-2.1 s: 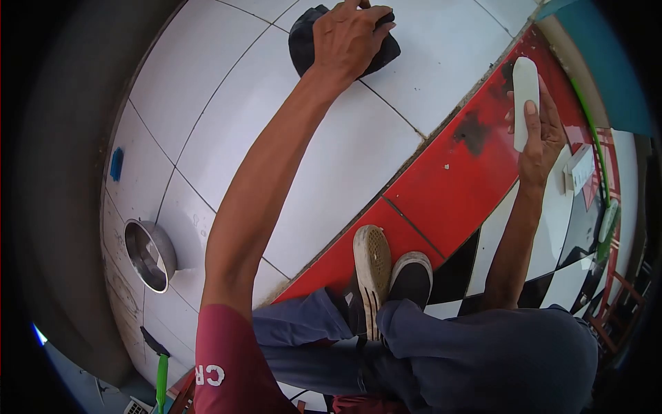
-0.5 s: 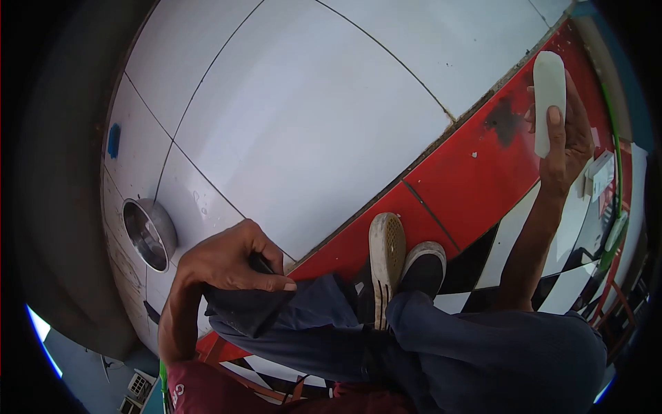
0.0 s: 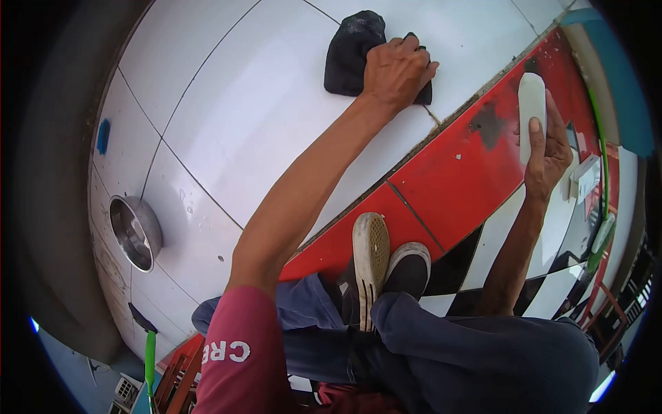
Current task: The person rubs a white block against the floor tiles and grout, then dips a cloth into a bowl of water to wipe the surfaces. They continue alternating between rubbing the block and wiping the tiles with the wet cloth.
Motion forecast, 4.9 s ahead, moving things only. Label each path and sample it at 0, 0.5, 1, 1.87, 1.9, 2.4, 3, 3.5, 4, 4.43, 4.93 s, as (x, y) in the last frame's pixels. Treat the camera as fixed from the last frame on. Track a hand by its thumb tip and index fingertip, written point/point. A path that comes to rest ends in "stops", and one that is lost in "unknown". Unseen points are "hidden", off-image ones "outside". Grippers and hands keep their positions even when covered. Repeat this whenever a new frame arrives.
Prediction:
dark cloth: (357, 60) (334, 111) (340, 107) (188, 255) stops
white oblong block: (532, 116) (531, 107) (542, 128) (462, 93) (461, 91) (430, 64) (425, 70) (422, 74) (424, 72) (422, 74) (409, 88)
left hand: (434, 66)/(413, 66) (379, 60)/(344, 68) (403, 146)/(388, 138) (199, 242)/(174, 222) (200, 242)/(174, 222) (199, 244)/(180, 223) unknown
right hand: (533, 118)/(545, 94) (535, 111)/(540, 80) (544, 131)/(549, 101) (451, 107)/(460, 67) (452, 104)/(460, 63) (431, 71)/(427, 50) (425, 76)/(419, 57) (427, 81)/(415, 60) (430, 75)/(417, 53) (430, 74)/(417, 54) (417, 90)/(402, 69)

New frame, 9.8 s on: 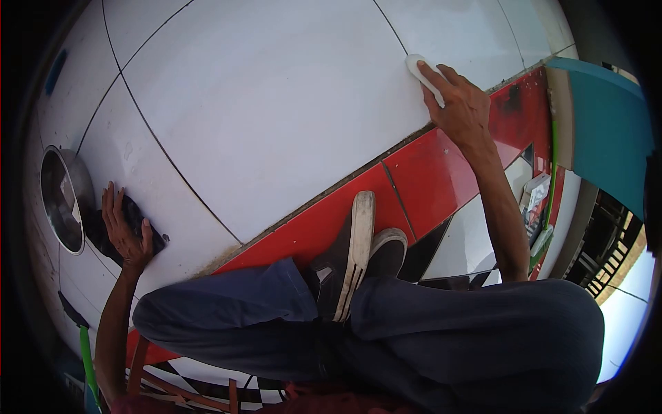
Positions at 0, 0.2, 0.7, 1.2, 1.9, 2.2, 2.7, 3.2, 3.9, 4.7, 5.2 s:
white oblong block: (425, 79) (421, 81) (429, 77) (435, 72) (430, 73) (433, 71) (426, 71) (433, 70) (437, 68) stops
right hand: (425, 93)/(419, 68) (430, 84)/(424, 62) (434, 81)/(430, 60) (439, 78)/(439, 57) (435, 77)/(435, 56) (435, 78)/(435, 59) (435, 78)/(435, 56) (435, 80)/(436, 59) (440, 78)/(440, 59) stops

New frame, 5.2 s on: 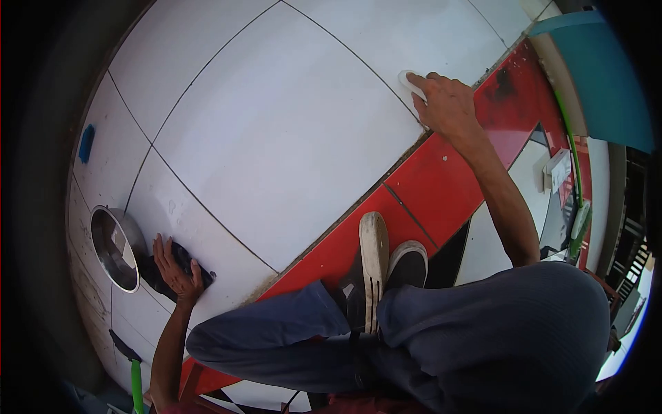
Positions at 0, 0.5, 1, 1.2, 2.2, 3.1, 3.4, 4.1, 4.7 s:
dark cloth: (178, 270) (179, 269) (179, 270) (178, 269) (179, 270) (185, 275) (270, 52) (273, 187) (386, 58)
white oblong block: (413, 86) (411, 85) (411, 79) (407, 75) (406, 88) (487, 120) (508, 144) (523, 161) (508, 159)
left hand: (191, 258)/(168, 237) (191, 258)/(169, 236) (192, 258)/(169, 236) (191, 258)/(169, 237) (190, 259)/(168, 237) (164, 255)/(162, 261) (260, 12)/(229, 16) (332, 195)/(305, 177) (432, 62)/(415, 53)
right hand: (418, 92)/(411, 73) (415, 90)/(411, 73) (413, 89)/(408, 69) (410, 88)/(405, 69) (409, 99)/(404, 80) (482, 124)/(483, 102) (502, 146)/(506, 125) (514, 167)/(521, 144) (500, 164)/(506, 143)

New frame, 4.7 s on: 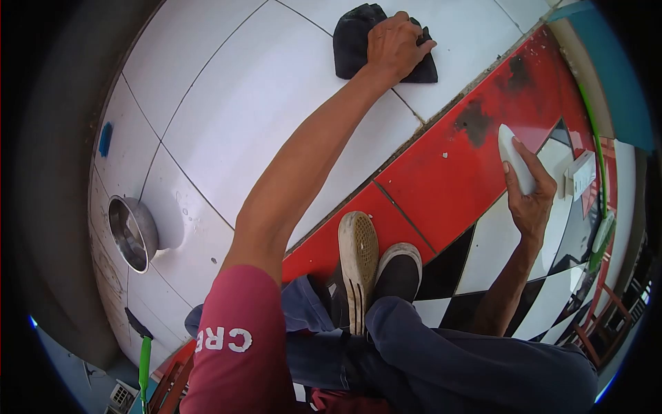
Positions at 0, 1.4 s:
dark cloth: (372, 47) (172, 302)
white oblong block: (515, 159) (471, 146)
left hand: (429, 48)/(410, 40) (162, 265)/(159, 262)
right hand: (506, 165)/(513, 139) (468, 153)/(467, 127)

